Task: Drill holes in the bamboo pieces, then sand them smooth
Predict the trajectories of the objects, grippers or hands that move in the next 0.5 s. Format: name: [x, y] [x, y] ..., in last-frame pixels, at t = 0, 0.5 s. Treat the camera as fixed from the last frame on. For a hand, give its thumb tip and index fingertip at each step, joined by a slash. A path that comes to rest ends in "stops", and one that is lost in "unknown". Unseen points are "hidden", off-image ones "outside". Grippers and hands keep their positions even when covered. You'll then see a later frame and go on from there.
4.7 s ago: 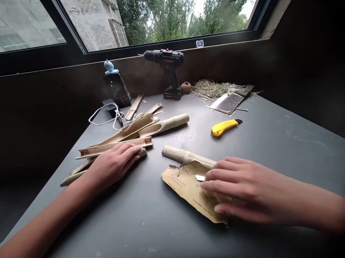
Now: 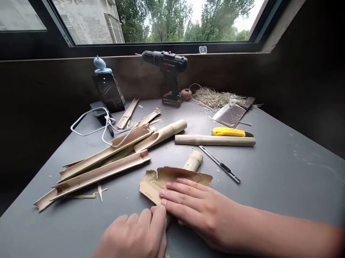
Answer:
tan sandpaper sheet: [172, 184] [181, 174]
green bamboo tube with drilled holes: [178, 192] [172, 202]
left hand: [149, 212]/[148, 216] [116, 89]/[81, 78]

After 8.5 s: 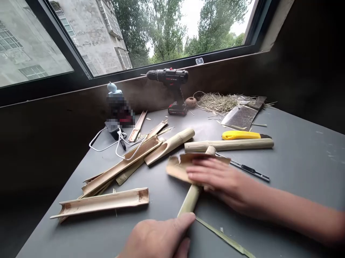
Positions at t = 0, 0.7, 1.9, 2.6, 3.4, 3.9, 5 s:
tan sandpaper sheet: [194, 168] [198, 188] [198, 174] [194, 169] [211, 161] [192, 196] [200, 175]
green bamboo tube with drilled holes: [193, 195] [193, 193] [180, 186] stops
bamboo tube with slanted cut end: [170, 145] [170, 145] [170, 145] [175, 145] [206, 197] [201, 198] [206, 189]
left hand: [184, 235]/[193, 218] [177, 221]/[183, 200] [123, 171]/[115, 173] [153, 163]/[147, 161] [197, 242]/[202, 232] [192, 246]/[189, 228] [193, 237]/[197, 216]
right hand: [207, 192]/[189, 183] [208, 203]/[190, 188] [210, 201]/[188, 188] [203, 196]/[185, 183] [216, 185]/[198, 169] [204, 232]/[183, 207] [207, 196]/[191, 182]

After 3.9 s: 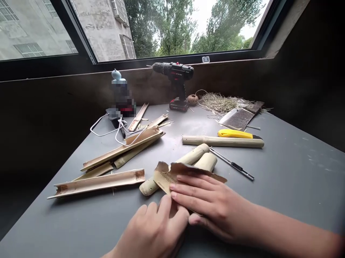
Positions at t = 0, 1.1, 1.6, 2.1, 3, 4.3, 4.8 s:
tan sandpaper sheet: [184, 178] [193, 162] [195, 171] [198, 176] [194, 161] [205, 142] [194, 157]
bamboo tube with slanted cut end: [191, 183] [197, 175] [200, 173] [200, 174] [196, 177] [197, 184] [193, 178]
left hand: [179, 219]/[178, 206] [181, 212]/[186, 197] [184, 214]/[186, 198] [183, 214]/[184, 199] [184, 215]/[185, 199] [183, 207]/[178, 208] [183, 210]/[178, 196]
right hand: [191, 207]/[175, 187] [198, 180]/[184, 168] [203, 197]/[187, 185] [204, 201]/[188, 188] [204, 180]/[189, 172] [209, 161]/[196, 150] [200, 179]/[185, 168]

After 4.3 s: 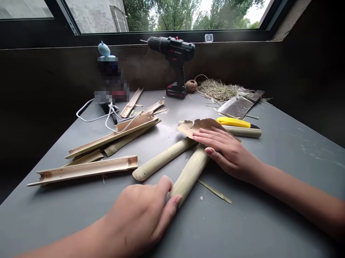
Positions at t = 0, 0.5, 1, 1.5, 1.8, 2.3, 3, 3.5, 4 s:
tan sandpaper sheet: [202, 130] [189, 145] [203, 124] [192, 146] [203, 126] [188, 157] [201, 140] [197, 141] [185, 154]
bamboo tube with slanted cut end: [191, 172] [187, 166] [188, 162] [188, 165] [188, 162] [192, 163] [190, 165] [190, 164] [192, 162]
left hand: [176, 195]/[171, 196] [176, 198]/[172, 184] [173, 194]/[172, 178] [174, 197]/[167, 191] [175, 196]/[167, 196] [176, 195]/[167, 197] [172, 187]/[164, 196] [174, 189]/[162, 199] [174, 189]/[163, 198]
right hand: [205, 149]/[192, 138] [195, 167]/[179, 156] [203, 151]/[189, 140] [199, 169]/[182, 155] [203, 154]/[189, 144] [198, 175]/[183, 161] [200, 162]/[186, 149] [199, 163]/[186, 148] [196, 173]/[180, 159]

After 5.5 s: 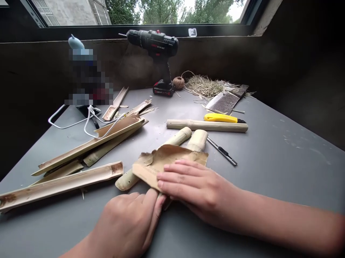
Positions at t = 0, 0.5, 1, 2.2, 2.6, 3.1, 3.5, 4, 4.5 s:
tan sandpaper sheet: [166, 165] [162, 168] [161, 169] [178, 134] [170, 143] [175, 139] [169, 154] [196, 117] [180, 130]
bamboo tube with slanted cut end: [183, 166] [184, 167] [183, 168] [176, 159] [175, 163] [180, 155] [193, 143] [190, 146] [172, 161]
left hand: [159, 200]/[154, 214] [162, 202]/[155, 216] [162, 206]/[154, 220] [160, 195]/[162, 175] [162, 198]/[163, 179] [157, 193]/[158, 188] [161, 194]/[159, 177] [155, 205]/[171, 184] [163, 206]/[161, 182]
right hand: [178, 188]/[161, 182] [174, 190]/[160, 184] [173, 192]/[158, 185] [185, 149]/[173, 146] [185, 155]/[173, 153] [189, 154]/[175, 153] [188, 169]/[170, 164] [202, 134]/[190, 127] [198, 145]/[184, 137]

